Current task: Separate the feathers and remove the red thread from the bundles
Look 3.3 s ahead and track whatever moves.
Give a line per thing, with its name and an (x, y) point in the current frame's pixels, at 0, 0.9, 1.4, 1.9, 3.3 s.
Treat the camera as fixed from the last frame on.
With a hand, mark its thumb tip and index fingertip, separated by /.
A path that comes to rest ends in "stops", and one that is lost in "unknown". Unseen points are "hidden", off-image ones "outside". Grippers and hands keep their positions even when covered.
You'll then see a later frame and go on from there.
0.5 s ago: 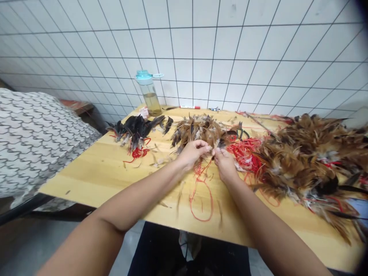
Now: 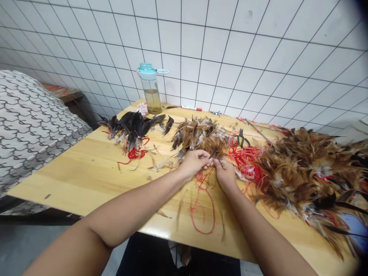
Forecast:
brown feather bundle: (215, 149) (218, 154) (211, 154) (210, 155) (226, 147)
left hand: (218, 159)/(211, 160) (214, 167)/(209, 163) (214, 166)/(209, 165) (216, 166)/(209, 164) (216, 162)/(217, 159)
right hand: (214, 158)/(212, 166) (209, 164)/(207, 168) (207, 165)/(205, 171) (207, 166)/(204, 171) (219, 157)/(218, 166)

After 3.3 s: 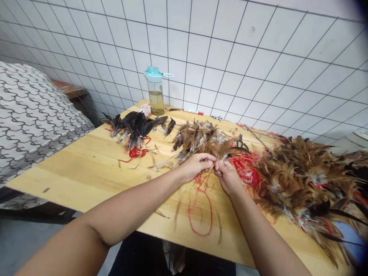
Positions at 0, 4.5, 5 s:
short red thread: hidden (145, 133) (177, 139)
left hand: (216, 165)/(217, 161) (146, 122)/(142, 120) (183, 139)/(180, 136)

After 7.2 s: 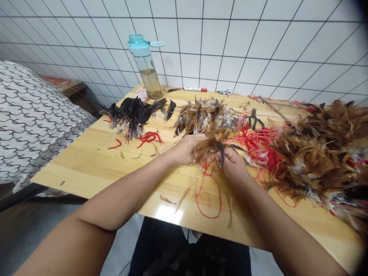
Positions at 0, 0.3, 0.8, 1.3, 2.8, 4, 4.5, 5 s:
brown feather bundle: (209, 149) (223, 134) (221, 138) (202, 152) (220, 140) (222, 141) (223, 138) (222, 133)
short red thread: (213, 156) (218, 151) (216, 150) hidden (212, 151) (211, 153) (214, 152) (218, 149)
left hand: (211, 151)/(210, 152) (214, 151)/(214, 156) (215, 153)/(211, 156) (208, 152)/(205, 154) (216, 144)/(213, 148) (215, 150)/(212, 149) (214, 146)/(212, 145) (211, 147)/(212, 153)

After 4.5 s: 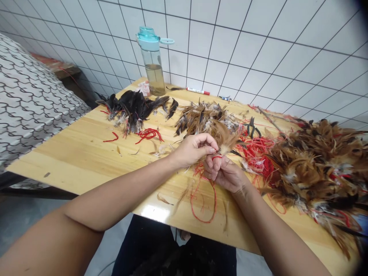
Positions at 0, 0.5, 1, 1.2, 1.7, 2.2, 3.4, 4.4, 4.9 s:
brown feather bundle: (227, 143) (226, 138) (218, 135) (221, 137) (227, 145) stops
left hand: (217, 150)/(216, 149) (216, 151)/(216, 157) (217, 148)/(215, 149) (220, 150)/(212, 144) (216, 152)/(216, 154) (213, 161)/(220, 163) (213, 155)/(213, 151) (216, 153)/(214, 153) (210, 151)/(218, 152)
right hand: (219, 161)/(218, 169) (218, 156)/(220, 165) (222, 158)/(219, 166) (220, 162)/(214, 168) (215, 163)/(213, 171) (219, 165)/(221, 175) (213, 159)/(208, 167) (215, 154)/(214, 165) (210, 152)/(210, 166)

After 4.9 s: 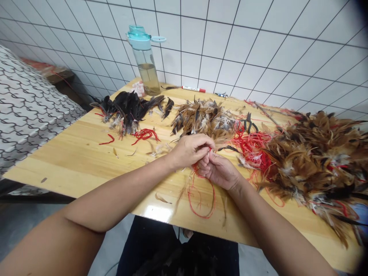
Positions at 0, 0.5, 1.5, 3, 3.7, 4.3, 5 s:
left hand: (206, 148)/(214, 149) (203, 146)/(209, 144) (207, 148)/(212, 152) (210, 148)/(203, 145) (207, 153)/(205, 148) (206, 157)/(207, 157) (208, 153)/(209, 150)
right hand: (206, 149)/(207, 163) (209, 151)/(208, 158) (214, 152)/(208, 154) (216, 157)/(214, 162) (215, 157)/(216, 163) (211, 156)/(210, 161) (213, 151)/(211, 152)

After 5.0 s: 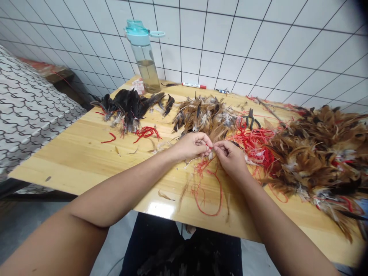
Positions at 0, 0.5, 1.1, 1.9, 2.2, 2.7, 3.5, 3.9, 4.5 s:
brown feather bundle: (217, 136) (217, 136) (217, 137) (215, 143) (218, 135) (227, 136) (344, 171) (342, 159) hidden
short red thread: (211, 148) (211, 148) (213, 146) (210, 154) (211, 142) (213, 145) (294, 159) (348, 169) hidden
left hand: (211, 150)/(212, 147) (212, 150)/(212, 149) (211, 147)/(212, 140) (207, 156)/(203, 157) (209, 143)/(204, 147) (213, 150)/(211, 149) (206, 145)/(207, 144) (206, 143)/(208, 142) (199, 133)/(202, 134)
right hand: (215, 148)/(213, 149) (214, 149)/(211, 148) (216, 147)/(213, 147) (217, 148)/(214, 150) (222, 143)/(218, 146) (218, 145)/(218, 145) (341, 186)/(343, 195) (340, 175)/(339, 183) (219, 139)/(217, 140)

